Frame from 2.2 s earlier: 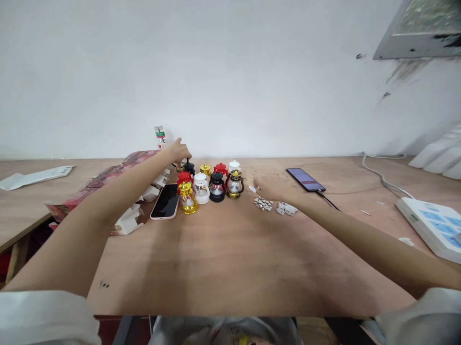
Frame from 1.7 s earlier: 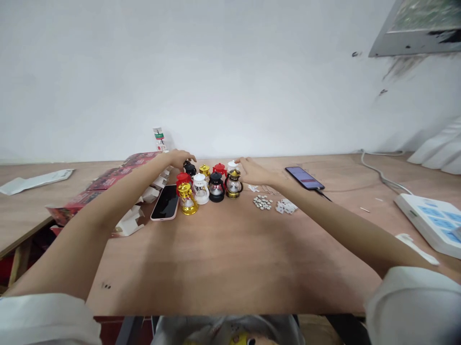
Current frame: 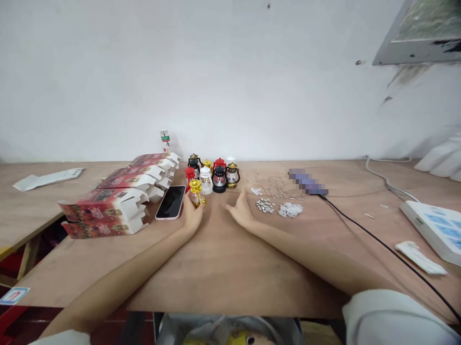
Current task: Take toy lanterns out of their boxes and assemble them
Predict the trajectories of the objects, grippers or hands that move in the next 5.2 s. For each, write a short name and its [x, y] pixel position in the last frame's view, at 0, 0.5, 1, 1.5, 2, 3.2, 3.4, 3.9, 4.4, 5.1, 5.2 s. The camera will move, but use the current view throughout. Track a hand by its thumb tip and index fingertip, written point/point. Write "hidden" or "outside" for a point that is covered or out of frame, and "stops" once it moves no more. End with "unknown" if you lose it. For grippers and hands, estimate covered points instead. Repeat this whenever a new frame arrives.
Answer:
gold toy lantern: [197, 193] [225, 210] [219, 210] [217, 209] [219, 210] [219, 210] [220, 210] [229, 213] stops
left hand: [204, 202]/[194, 189] [218, 202]/[226, 203] [215, 202]/[224, 205] [212, 201]/[225, 205] [214, 202]/[224, 206] [214, 202]/[224, 205] [216, 201]/[225, 204] [225, 205]/[234, 207] [217, 202]/[228, 205] stops
right hand: [223, 205]/[241, 185] [231, 228]/[232, 200] [262, 210]/[255, 210] [257, 208]/[252, 209] [244, 216]/[238, 215] [241, 220]/[237, 218] [243, 215]/[240, 216] [239, 215]/[235, 220] [241, 215]/[241, 210] [241, 224]/[239, 220] [241, 224]/[239, 221]

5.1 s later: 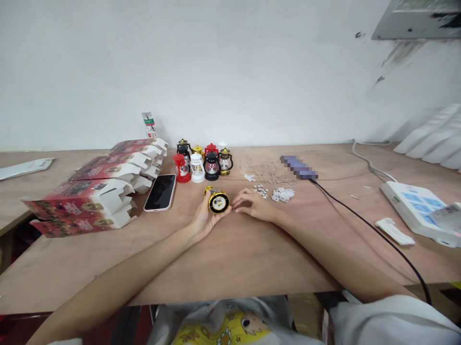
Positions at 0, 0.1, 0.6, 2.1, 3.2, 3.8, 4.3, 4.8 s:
left hand: [210, 191]/[220, 193] [210, 191]/[221, 193] [215, 194]/[224, 196] [217, 200]/[226, 199] [220, 199]/[229, 200] [220, 200]/[228, 200] [219, 200]/[229, 200] [218, 198]/[226, 197]
right hand: [233, 211]/[232, 208] [233, 211]/[232, 208] [237, 206]/[238, 212] [255, 192]/[250, 191] [234, 209]/[234, 211] [234, 208]/[232, 211] [235, 212]/[230, 210] [231, 214]/[225, 206]

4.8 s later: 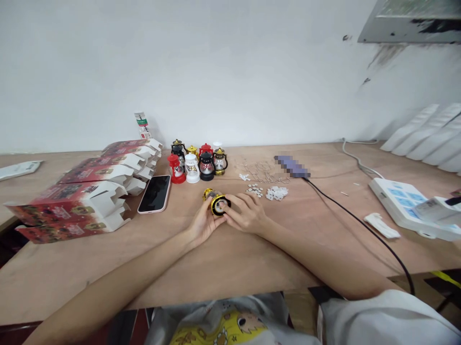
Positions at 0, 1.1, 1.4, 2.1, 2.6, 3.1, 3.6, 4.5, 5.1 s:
left hand: [213, 198]/[221, 197] [212, 198]/[222, 197] [212, 198]/[221, 197] [213, 199]/[222, 199] [213, 198]/[220, 199] [217, 199]/[223, 200] [220, 203]/[220, 193] stops
right hand: [226, 214]/[220, 207] [262, 197]/[257, 199] [263, 198]/[255, 194] [229, 223]/[220, 225] [230, 219]/[221, 218] [225, 218]/[219, 215] [226, 219]/[221, 220] [226, 221]/[223, 223] [236, 225]/[232, 227]

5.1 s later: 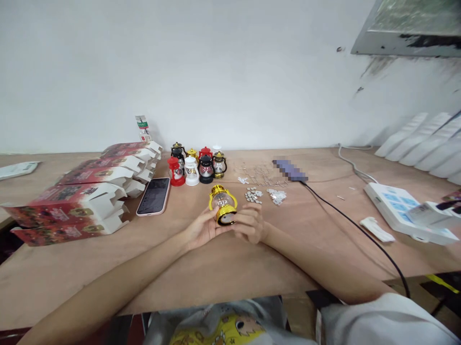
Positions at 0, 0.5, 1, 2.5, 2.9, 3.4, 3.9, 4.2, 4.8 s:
gold toy lantern: [223, 205] [221, 205] [218, 205] [218, 206] [218, 207] [218, 206] [215, 201] [208, 196] [215, 198]
left hand: [220, 207]/[226, 200] [216, 202]/[228, 202] [216, 202]/[225, 203] [214, 201]/[226, 202] [217, 203]/[223, 202] [221, 206]/[223, 203] [220, 207]/[220, 200] [212, 205]/[213, 198] [214, 208]/[213, 199]
right hand: [235, 228]/[231, 230] [249, 177]/[248, 179] [244, 171]/[245, 176] [237, 208]/[229, 210] [236, 208]/[230, 212] [232, 211]/[230, 204] [231, 215]/[227, 211] [242, 198]/[238, 198] [233, 168]/[245, 159]

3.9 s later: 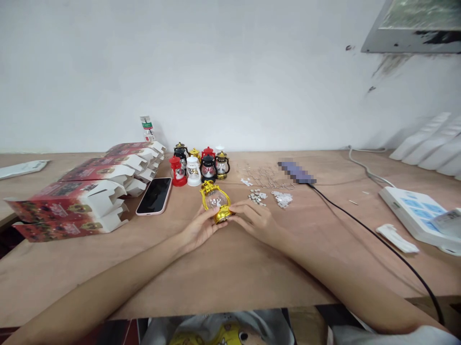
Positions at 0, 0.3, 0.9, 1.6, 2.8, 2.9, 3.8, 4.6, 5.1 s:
gold toy lantern: [215, 201] [209, 197] [216, 199] [217, 198] [217, 198] [218, 198] [217, 198] [198, 197] [203, 204]
left hand: [221, 208]/[221, 201] [213, 206]/[214, 198] [214, 209]/[214, 200] [212, 207]/[211, 202] [212, 207]/[213, 202] [213, 208]/[212, 202] [212, 208]/[213, 202] [189, 196]/[192, 194] [194, 197]/[196, 199]
right hand: [232, 217]/[227, 212] [245, 199]/[240, 199] [236, 169]/[249, 160] [245, 168]/[246, 167] [248, 170]/[249, 171] [246, 173]/[249, 173] unknown

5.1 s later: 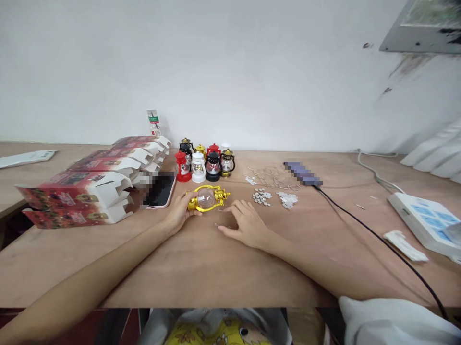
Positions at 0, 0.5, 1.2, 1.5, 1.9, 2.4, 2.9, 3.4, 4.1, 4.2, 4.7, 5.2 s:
gold toy lantern: [207, 199] [209, 204] [210, 206] [211, 206] [209, 206] [210, 207] [210, 209] [212, 201] [218, 198] [218, 205] [218, 203] [215, 205]
thin wire handle: [218, 226] [237, 205] [234, 208] [234, 208] [234, 210] [233, 212] [234, 213] [240, 202] [222, 216] [219, 219] [222, 215] hidden
left hand: [198, 193]/[200, 195] [200, 194]/[202, 199] [201, 194]/[205, 200] [201, 195]/[205, 200] [200, 194]/[204, 201] [204, 196]/[204, 203] [202, 198]/[199, 202] [205, 199]/[200, 197] [220, 215]/[207, 205] [221, 218]/[211, 206] [221, 218]/[216, 204] [216, 221]/[211, 196]
right hand: [219, 227]/[224, 214] [232, 212]/[235, 199] [228, 217]/[231, 200] [228, 218]/[230, 200] [227, 220]/[230, 200] [227, 222]/[227, 202] [227, 223]/[227, 204] [233, 210]/[234, 192] [235, 224]/[218, 215] [234, 232]/[218, 229] [235, 231]/[225, 230] [231, 227]/[221, 226]

